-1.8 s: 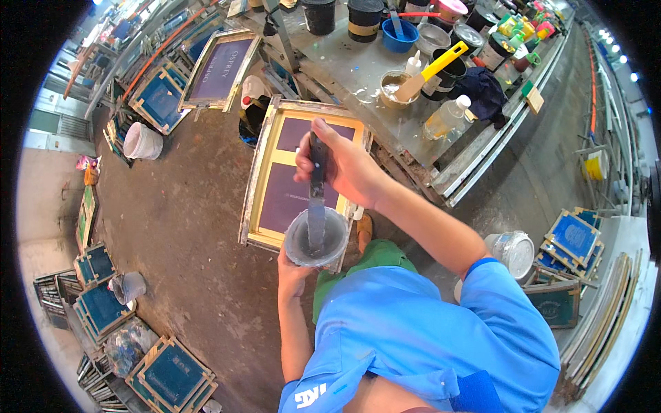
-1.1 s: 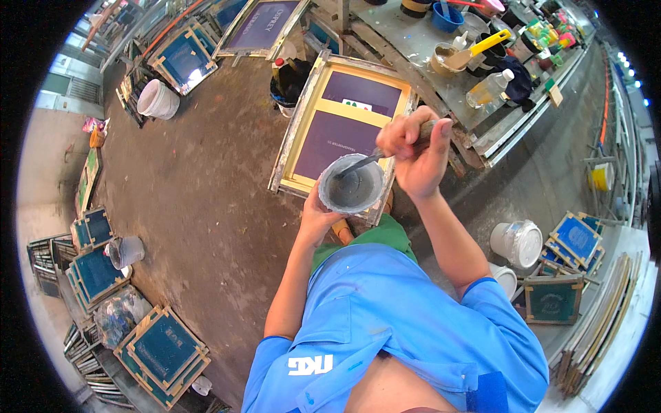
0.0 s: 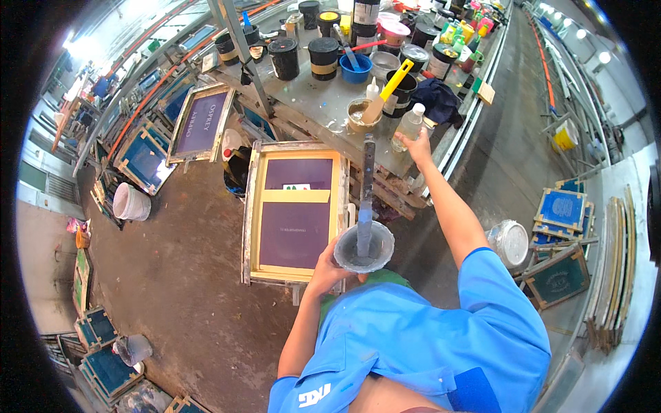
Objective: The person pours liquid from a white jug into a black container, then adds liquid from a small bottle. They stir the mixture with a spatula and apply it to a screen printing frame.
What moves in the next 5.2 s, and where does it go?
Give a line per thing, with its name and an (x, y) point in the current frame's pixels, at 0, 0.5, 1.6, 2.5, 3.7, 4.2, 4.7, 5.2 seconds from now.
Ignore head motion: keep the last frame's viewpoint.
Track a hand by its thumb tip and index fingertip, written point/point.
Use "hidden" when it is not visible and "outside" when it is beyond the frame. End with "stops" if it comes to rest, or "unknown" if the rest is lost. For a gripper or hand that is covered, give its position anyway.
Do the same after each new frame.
translucent plastic cup of gray ink: (364, 248) (367, 216) (386, 206) (357, 233) (306, 267) (301, 262) (306, 261) (297, 260)
long metal spatula with dark handle: (367, 198) (362, 174) (385, 166) (353, 187) (315, 274) (306, 277) (299, 270) (304, 262)
small clear bottle with white cap: (409, 127) (426, 182) (432, 189) (413, 130) stops
left hand: (361, 271)/(348, 232) (371, 240)/(353, 205) (388, 231)/(372, 193) (360, 257)/(344, 221) (315, 290)/(292, 258) (312, 284)/(289, 255) stops
right hand: (396, 134)/(418, 122) (428, 196)/(426, 161) (449, 204)/(431, 173) (404, 150)/(404, 146) (348, 251)/(331, 260) (328, 237)/(318, 254) (324, 231)/(311, 251) (327, 229)/(316, 244)

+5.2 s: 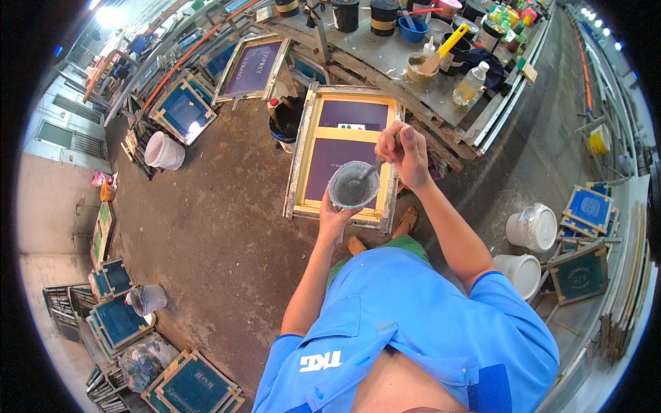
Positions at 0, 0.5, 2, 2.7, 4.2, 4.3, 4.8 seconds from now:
translucent plastic cup of gray ink: (353, 186) (354, 188) (341, 196) (341, 200) (341, 206) stops
long metal spatula with dark handle: (378, 163) (370, 165) (369, 176) (372, 194) (385, 181) (385, 183) (384, 188)
left hand: (364, 207)/(345, 179) (362, 211)/(343, 181) (345, 216)/(328, 189) (341, 219)/(327, 192) (342, 225)/(326, 195) stops
right hand: (409, 127)/(391, 149) (399, 132)/(379, 155) (386, 181)/(392, 178) (384, 191)/(388, 187) (403, 184)/(403, 179) stops

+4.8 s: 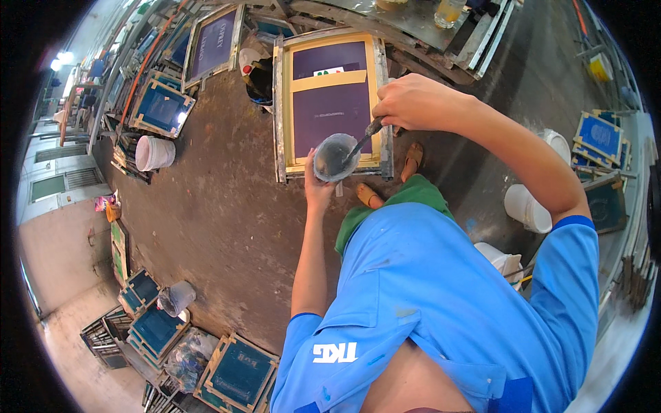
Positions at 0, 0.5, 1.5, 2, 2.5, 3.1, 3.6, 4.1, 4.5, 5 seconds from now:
translucent plastic cup of gray ink: (336, 158) (337, 155) (344, 153) (345, 154) (335, 130) (253, 133) (212, 177) (214, 178) (227, 168) (301, 152)
long metal spatula with dark handle: (371, 130) (369, 131) (374, 127) (378, 132) (384, 129) (279, 89) (270, 96) (266, 110) (250, 111) (312, 153)
left hand: (342, 178)/(317, 150) (344, 176)/(318, 148) (346, 176)/(324, 144) (350, 174)/(320, 145) (345, 149)/(314, 127) (261, 148)/(243, 136) (216, 183)/(205, 175) (215, 188)/(207, 176) (233, 179)/(217, 166) (305, 172)/(284, 145)
right hand: (388, 125)/(390, 117) (388, 117)/(385, 111) (395, 114)/(392, 108) (402, 114)/(401, 111) (422, 114)/(423, 122) (314, 88)/(316, 97) (273, 104)/(280, 101) (273, 118)/(278, 114) (278, 119)/(277, 114) (344, 158)/(335, 147)

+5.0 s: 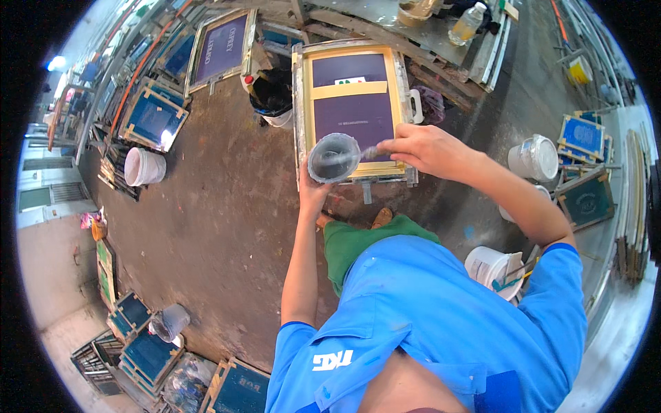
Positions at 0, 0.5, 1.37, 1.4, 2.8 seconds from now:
translucent plastic cup of gray ink: (334, 158) (356, 153) (364, 150) (363, 151) (350, 143)
long metal spatula with dark handle: (367, 154) (399, 147) (420, 143) (420, 144) (397, 149)
left hand: (337, 179)/(315, 151) (357, 177)/(342, 144) (356, 166)/(356, 135) (356, 166)/(357, 135) (341, 156)/(348, 124)
right hand: (400, 159)/(390, 149) (419, 152)/(410, 141) (435, 148)/(428, 140) (437, 148)/(431, 140) (420, 158)/(414, 149)

